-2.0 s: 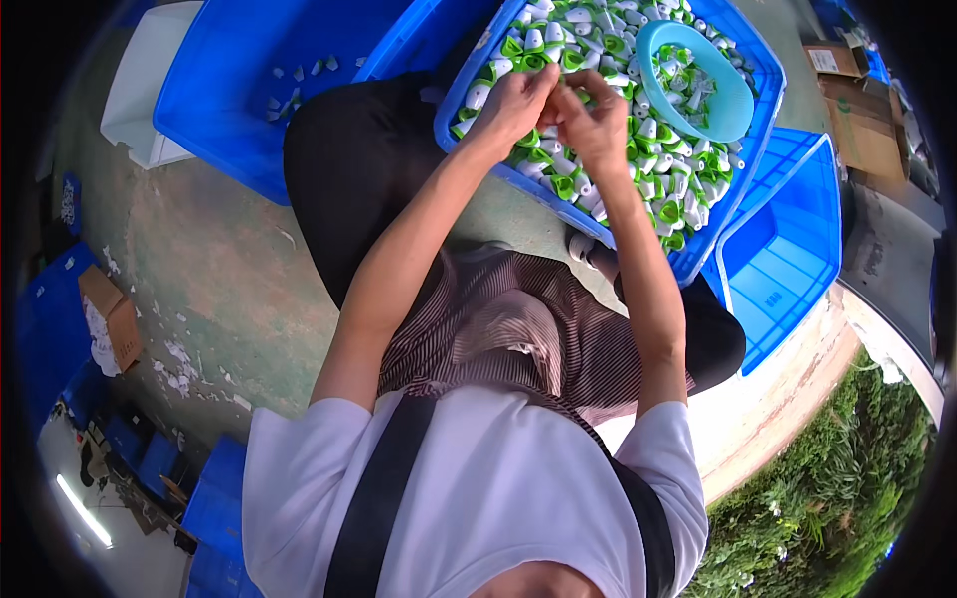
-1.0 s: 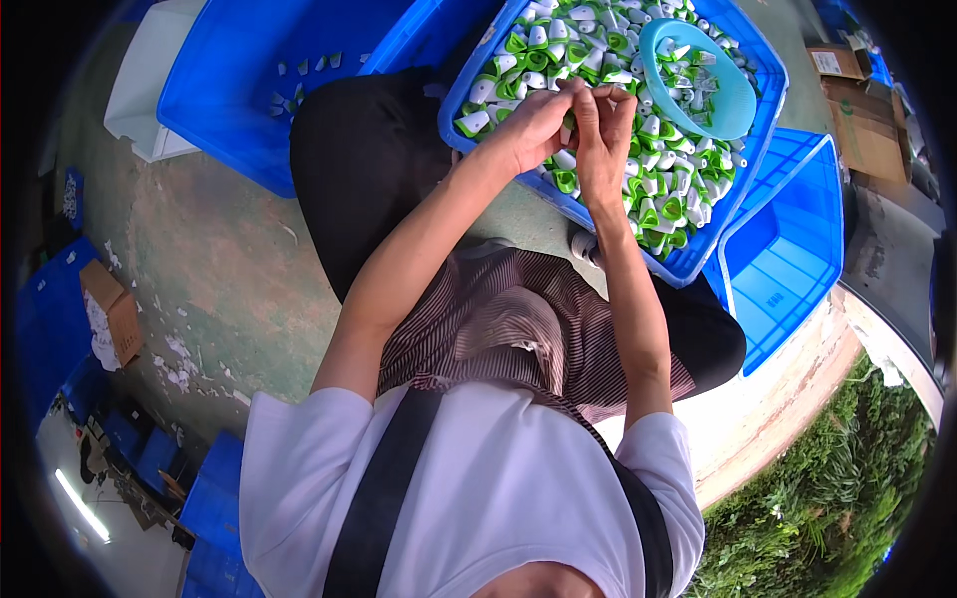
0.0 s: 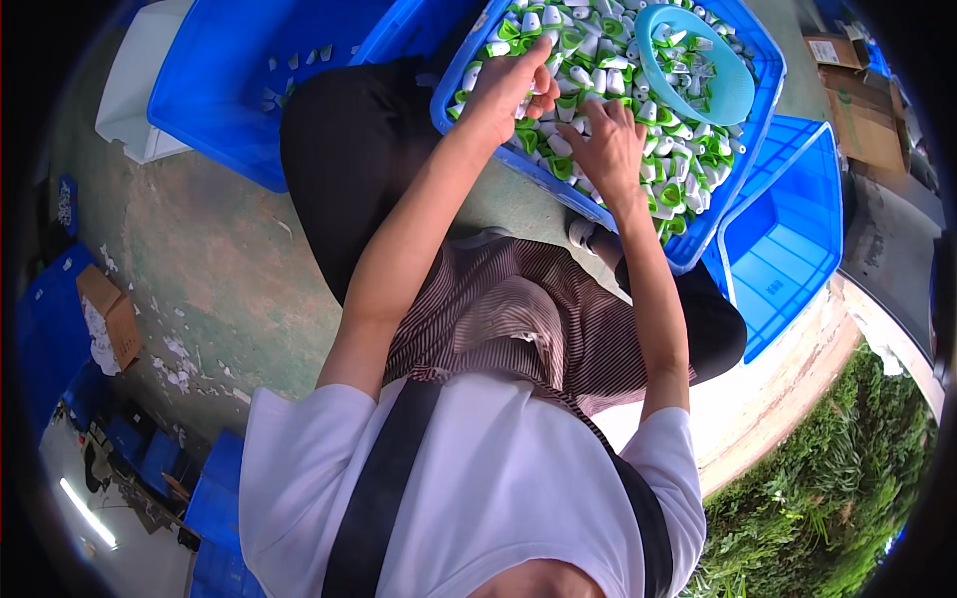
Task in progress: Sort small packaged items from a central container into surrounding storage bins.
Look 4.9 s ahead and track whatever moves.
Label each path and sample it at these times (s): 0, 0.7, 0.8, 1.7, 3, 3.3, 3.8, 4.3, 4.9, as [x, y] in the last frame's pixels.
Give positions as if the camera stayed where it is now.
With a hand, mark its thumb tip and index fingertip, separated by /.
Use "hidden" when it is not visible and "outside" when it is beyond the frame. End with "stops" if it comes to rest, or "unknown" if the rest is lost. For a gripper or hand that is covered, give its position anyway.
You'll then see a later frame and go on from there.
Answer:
handful of green-and-white plastic pieces: [528, 99] [568, 101] [574, 110] [578, 110] [561, 111] [562, 116] [570, 124] [588, 125] [564, 123]
left hand: [546, 36]/[550, 82] [581, 67]/[568, 108] [588, 75]/[576, 109] [597, 97]/[585, 103] [548, 76]/[573, 110] [556, 74]/[581, 115] [583, 102]/[585, 122] [595, 104]/[581, 122] [581, 100]/[582, 110]
right hand: [566, 124]/[588, 104] [582, 86]/[593, 83] [585, 95]/[582, 98] [592, 114]/[601, 110] [588, 97]/[590, 81] [641, 99]/[631, 87] [594, 130]/[598, 126] [603, 125]/[604, 127] [601, 122]/[608, 126]

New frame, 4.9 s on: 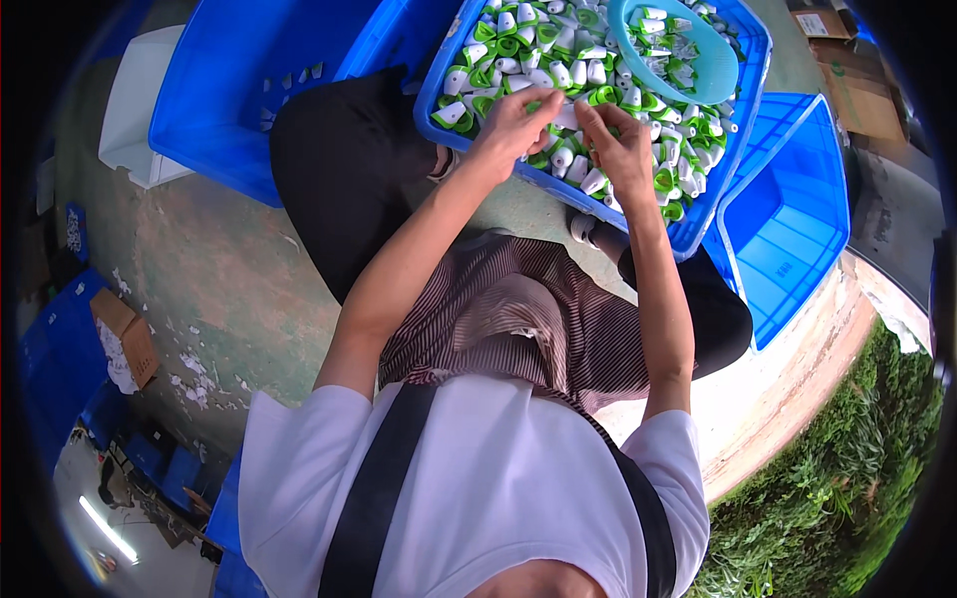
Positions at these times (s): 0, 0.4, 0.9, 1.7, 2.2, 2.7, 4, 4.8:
handful of green-and-white plastic pieces: [544, 117] [548, 107] [511, 109] [544, 89] [273, 86] hidden hidden hidden
left hand: [557, 93]/[561, 102] [553, 77]/[567, 102] [525, 67]/[531, 91] [555, 71]/[552, 104] [282, 56]/[291, 73] outside outside [771, 574]/[768, 491]
right hand: [580, 111]/[589, 116] [567, 108]/[574, 105] [545, 143]/[567, 136] [568, 85]/[563, 92] [559, 113]/[566, 100] [548, 131]/[540, 112] [633, 118]/[615, 114] [731, 156]/[732, 169]

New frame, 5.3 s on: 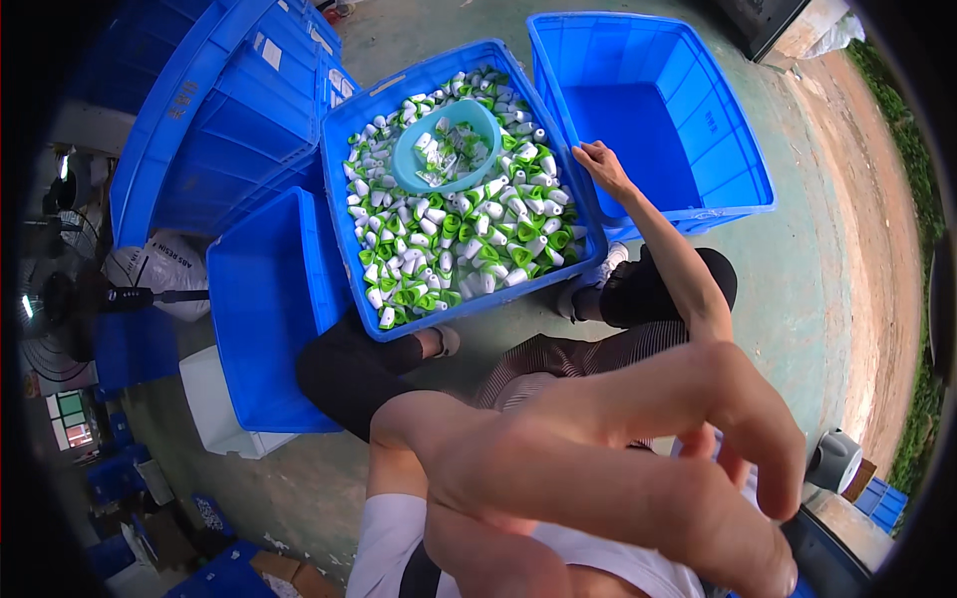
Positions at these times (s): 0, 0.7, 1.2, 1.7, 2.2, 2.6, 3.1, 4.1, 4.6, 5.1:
empty blue plastic bin: [648, 123] [648, 132] [647, 110] [648, 115] [636, 95] [597, 98] stops
handful of green-and-white plastic pieces: hidden hidden hidden hidden hidden hidden hidden [427, 214] [422, 226] [460, 230]
left hand: outside/[759, 552] outside outside [329, 594]/[423, 575] [454, 236]/[470, 256] [466, 230]/[478, 241] [468, 209]/[489, 219] [408, 195]/[441, 219] [405, 204]/[426, 216] [449, 209]/[468, 211]
right hand: [573, 148]/[575, 151] [625, 138]/[651, 136] [651, 163]/[668, 179] [624, 140]/[649, 155] [648, 151]/[659, 162] [545, 181]/[550, 169] [520, 182]/[524, 170] [420, 208]/[429, 207] [472, 144]/[468, 132] [534, 167]/[503, 137]

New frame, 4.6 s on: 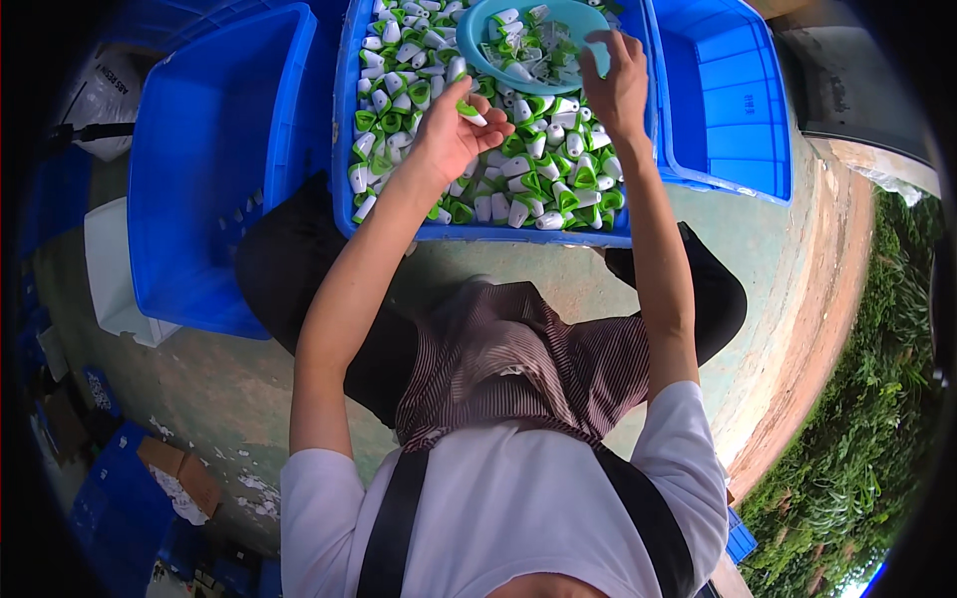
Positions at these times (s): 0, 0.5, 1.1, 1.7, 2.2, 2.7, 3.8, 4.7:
handful of green-and-white plastic pieces: [471, 114] [515, 142] [521, 149] [539, 140] [541, 146] [524, 150] [530, 141] [234, 229]
left hand: [461, 77]/[484, 105] [517, 112]/[536, 124] [534, 122]/[552, 132] [546, 103]/[568, 126] [551, 115]/[569, 144] [539, 108]/[548, 138] [540, 96]/[550, 134] [223, 167]/[199, 163]
right hand: [581, 58]/[584, 43] [615, 115]/[608, 70] [618, 118]/[612, 92] [547, 129]/[549, 108] [555, 131]/[559, 108] [602, 120]/[598, 104] [547, 110]/[552, 117] [536, 120]/[521, 111]

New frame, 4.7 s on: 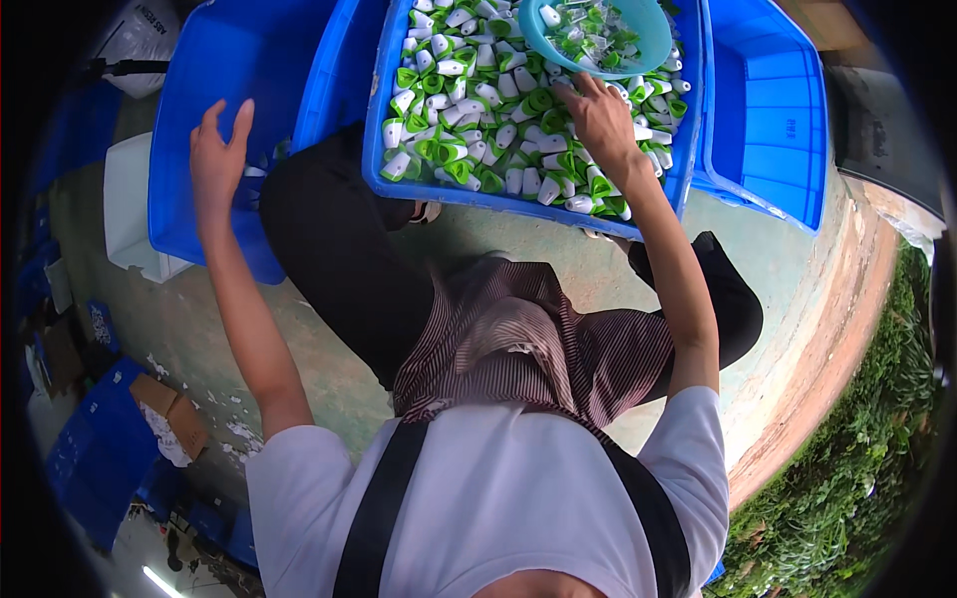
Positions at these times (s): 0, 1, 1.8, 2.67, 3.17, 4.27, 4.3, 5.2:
handful of green-and-white plastic pieces: hidden [428, 67] [453, 75] [463, 93] [468, 95] [453, 84] [454, 86] [474, 81]
left hand: [256, 105]/[232, 98] [405, 46]/[445, 51] [442, 50]/[469, 62] [457, 72]/[470, 86] [458, 61]/[483, 83] [431, 52]/[457, 77] [436, 53]/[460, 79] [466, 55]/[467, 72]
right hand: [581, 103]/[567, 91] [437, 42]/[423, 52] [462, 72]/[474, 58] [476, 87]/[481, 73] [456, 102]/[469, 84] [452, 68]/[466, 56] [453, 69]/[466, 58] [473, 92]/[480, 70]

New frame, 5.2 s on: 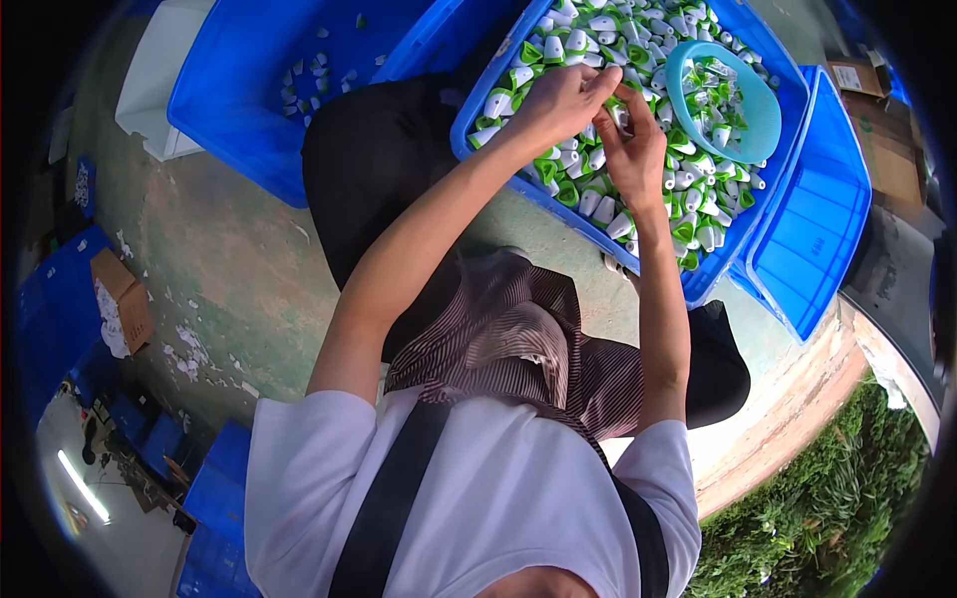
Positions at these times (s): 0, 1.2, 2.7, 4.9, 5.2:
handful of green-and-white plastic pieces: [601, 96] [560, 76] [335, 34] hidden hidden
green-and-white plastic piece: hidden hidden hidden [565, 67] [542, 61]
left hand: [610, 70]/[594, 82] [563, 40]/[569, 73] outside [569, 51]/[562, 75] [551, 50]/[538, 54]
right hand: [598, 107]/[610, 88] [564, 94]/[576, 86] [562, 72]/[575, 52] [562, 82]/[583, 71] [557, 106]/[575, 84]

